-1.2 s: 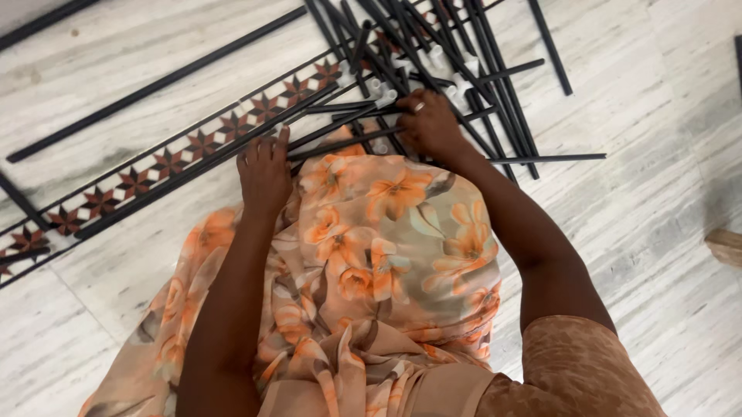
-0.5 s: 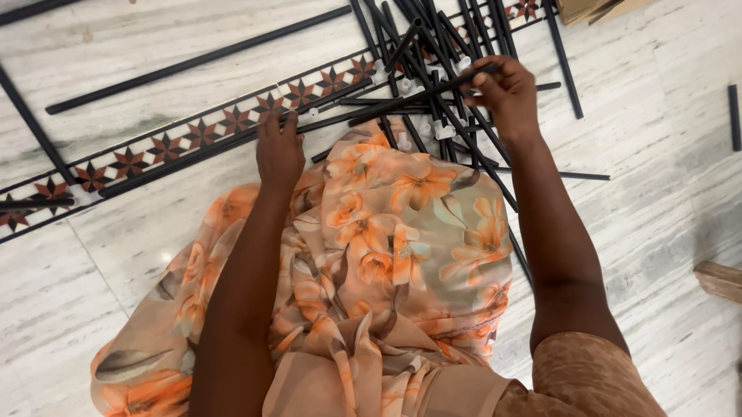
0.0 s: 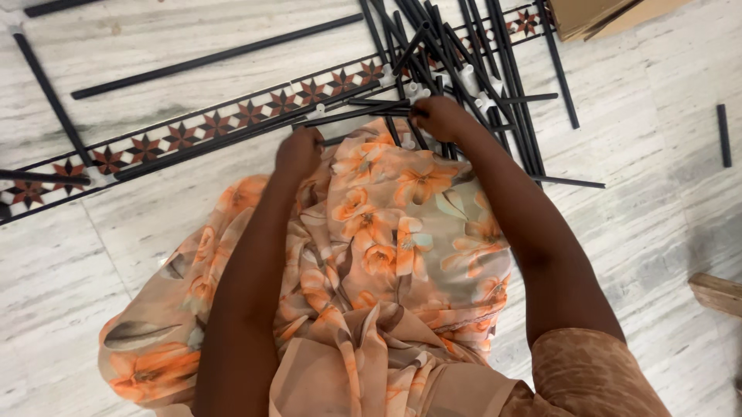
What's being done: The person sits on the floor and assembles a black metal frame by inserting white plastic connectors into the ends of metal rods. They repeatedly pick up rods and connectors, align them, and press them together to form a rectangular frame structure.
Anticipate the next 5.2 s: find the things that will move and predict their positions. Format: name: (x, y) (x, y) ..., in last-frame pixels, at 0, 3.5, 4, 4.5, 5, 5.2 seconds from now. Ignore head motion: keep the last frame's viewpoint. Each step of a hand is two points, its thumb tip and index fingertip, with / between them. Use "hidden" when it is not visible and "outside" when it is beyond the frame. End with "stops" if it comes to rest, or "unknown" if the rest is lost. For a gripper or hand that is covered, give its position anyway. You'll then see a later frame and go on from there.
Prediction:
short black rod with white connector: (354, 115) hidden hidden hidden (374, 113) (374, 113)
left hand: (321, 145)/(321, 141) (127, 179)/(115, 168) (128, 176)/(118, 168) (137, 174)/(120, 167) (130, 178)/(108, 166) (107, 163)/(98, 154)

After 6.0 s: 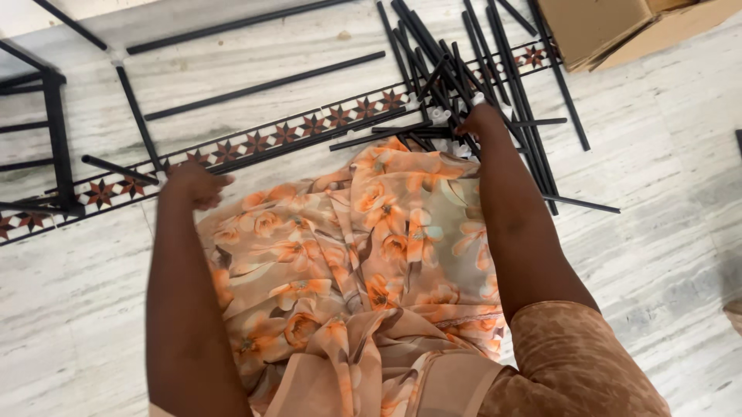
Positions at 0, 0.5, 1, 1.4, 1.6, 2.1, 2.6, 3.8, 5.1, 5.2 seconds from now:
long black metal rod: (493, 98) (506, 110) (361, 92) (231, 110) (254, 90) (247, 104) (230, 154) (324, 78) (242, 137) (243, 137)
white plastic connector: hidden hidden hidden hidden hidden hidden hidden (332, 136) (433, 54) (434, 54)
left hand: (231, 179)/(216, 191) (274, 159)/(261, 152) (209, 124)/(191, 100) (33, 151)/(41, 171) (55, 138)/(57, 136) (87, 156)/(80, 148) (246, 149)/(227, 130) (297, 139)/(290, 142) (264, 132)/(241, 153) (265, 131)/(242, 152)
right hand: (458, 132)/(474, 125) (483, 85)/(491, 83) (386, 91)/(383, 84) (377, 74)/(365, 57) (381, 68)/(367, 56) (382, 77)/(378, 59) (366, 112)/(364, 104) (339, 138)/(335, 132) (432, 51)/(429, 45) (433, 51)/(429, 44)

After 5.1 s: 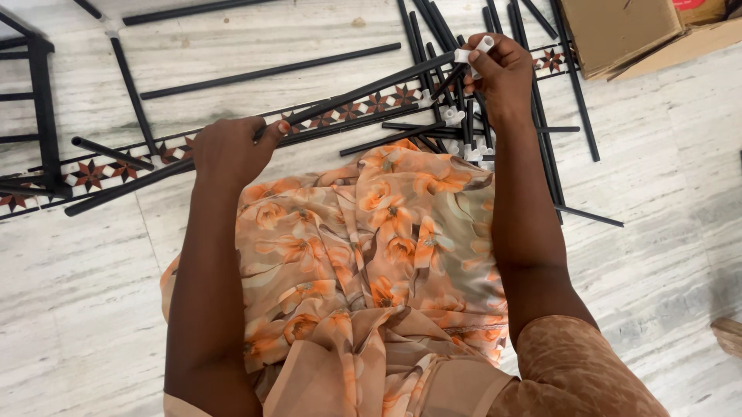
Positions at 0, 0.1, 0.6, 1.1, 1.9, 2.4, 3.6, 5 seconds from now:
long black metal rod: (264, 131) (265, 131) (275, 132) (271, 136) (276, 139) (294, 146) (260, 98) (261, 104)
white plastic connector: (473, 53) (474, 53) (488, 55) (481, 58) (490, 68) (501, 70) (483, 42) (466, 53)
left hand: (288, 126)/(260, 147) (289, 126)/(261, 145) (296, 130)/(266, 147) (300, 131)/(270, 151) (307, 135)/(280, 145) (330, 137)/(300, 151) (313, 87)/(284, 103) (313, 93)/(293, 97)
right hand: (473, 50)/(469, 43) (474, 50)/(470, 43) (495, 32)/(502, 51) (472, 48)/(486, 51) (490, 41)/(487, 57) (520, 36)/(500, 61) (512, 26)/(493, 36) (479, 32)/(480, 51)

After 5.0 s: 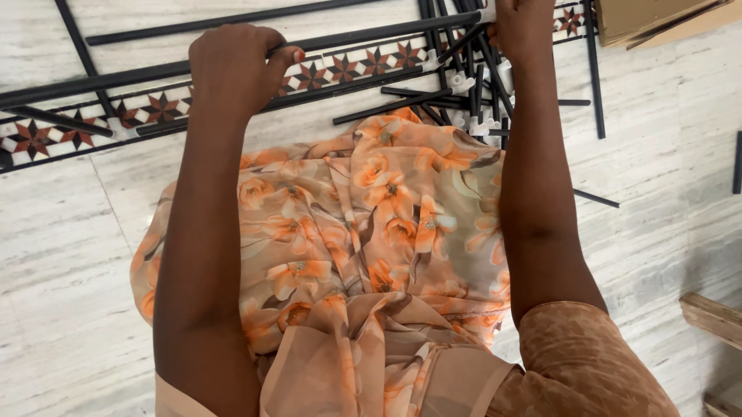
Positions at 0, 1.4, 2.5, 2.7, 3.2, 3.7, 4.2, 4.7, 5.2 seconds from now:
long black metal rod: (238, 60) (274, 47) (265, 58) stops
white plastic connector: hidden hidden hidden hidden hidden (577, 51) (385, 120) (332, 92) (329, 92)
short black rod with white connector: (388, 108) (388, 108) (389, 120) (376, 122) (374, 127) (385, 126) (361, 136) stops
short black metal rod: hidden hidden hidden hidden hidden (547, 100) (435, 143) (397, 128) (390, 126)
short black metal rod: hidden hidden hidden hidden hidden outside (415, 26) outside outside
left hand: (302, 51)/(277, 53) (175, 77)/(160, 34) (386, 148)/(387, 108) (374, 131)/(375, 116) (376, 136)/(383, 115) (366, 137)/(403, 118) (410, 116)/(387, 89) (341, 86)/(347, 61) (333, 91)/(329, 67)
right hand: outside/(499, 7) (551, 17)/(548, 17) (483, 105)/(483, 101) (508, 75)/(502, 83) (480, 126)/(495, 128) (601, 40)/(585, 52) (392, 132)/(397, 115) (379, 131)/(385, 113) (375, 128)/(379, 121)

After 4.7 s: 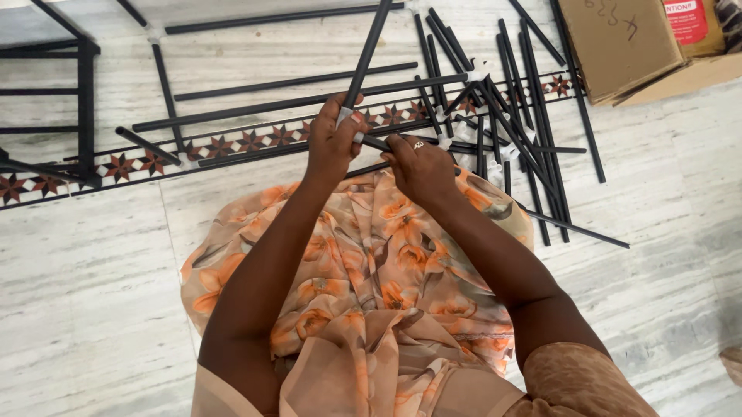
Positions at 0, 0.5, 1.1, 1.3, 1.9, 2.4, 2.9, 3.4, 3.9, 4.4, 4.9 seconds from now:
long black metal rod: (301, 101) (301, 101) (301, 101) (301, 101) (301, 101) (301, 101) (301, 101) (307, 81) (298, 97) (308, 86) (304, 82)
white plastic connector: (349, 124) (346, 123) (287, 119) (327, 129) (352, 139) (328, 145) (344, 126) (263, 123) (247, 110) (98, 97) (153, 92)
short black metal rod: (400, 153) (394, 151) (411, 163) hidden hidden hidden hidden hidden hidden hidden hidden
short black metal rod: (370, 49) (375, 53) (275, 40) (369, 85) (386, 157) (375, 154) (388, 174) (421, 150) hidden hidden hidden
left hand: (355, 119)/(360, 102) (349, 122)/(347, 106) (282, 91)/(293, 98) (332, 127)/(332, 128) (371, 141)/(363, 137) (342, 131)/(331, 152) (358, 124)/(359, 110) (260, 99)/(274, 110) (244, 82)/(246, 83) (113, 97)/(102, 76) (156, 118)/(157, 104)
right hand: (385, 155)/(391, 141) (382, 151)/(386, 149) (403, 166)/(409, 167) (436, 154)/(446, 150) (389, 162)/(396, 174) (367, 161)/(380, 147) (386, 156)/(390, 185) (415, 160)/(421, 151) (361, 140)/(364, 129) (164, 96)/(162, 82) (158, 101)/(153, 87)

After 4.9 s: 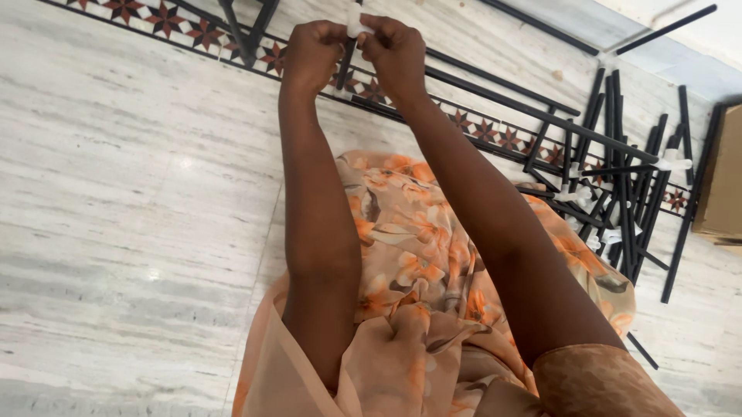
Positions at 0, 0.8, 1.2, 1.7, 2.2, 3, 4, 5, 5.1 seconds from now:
white plastic connector: (671, 163) (671, 163) (671, 163) (671, 163) (671, 163) (671, 163) (665, 161) (637, 156) (637, 156)
white plastic connector: (357, 23) (355, 32) (342, 29) (342, 31) (338, 35) (338, 36) (327, 28) (347, 40) (347, 40)
left hand: (340, 48)/(348, 35) (352, 52)/(359, 28) (351, 34)/(337, 31) (341, 32)/(326, 39) (342, 35)/(329, 48) (346, 46)/(329, 7) (334, 41)/(328, 25) (479, 159)/(486, 133) (465, 177)/(469, 153)
right hand: (360, 36)/(360, 19) (360, 45)/(360, 31) (382, 69)/(390, 41) (400, 56)/(405, 47) (395, 59)/(401, 54) (496, 80)/(510, 56) (662, 154)/(646, 158) (580, 187)/(578, 186) (562, 192)/(561, 188)

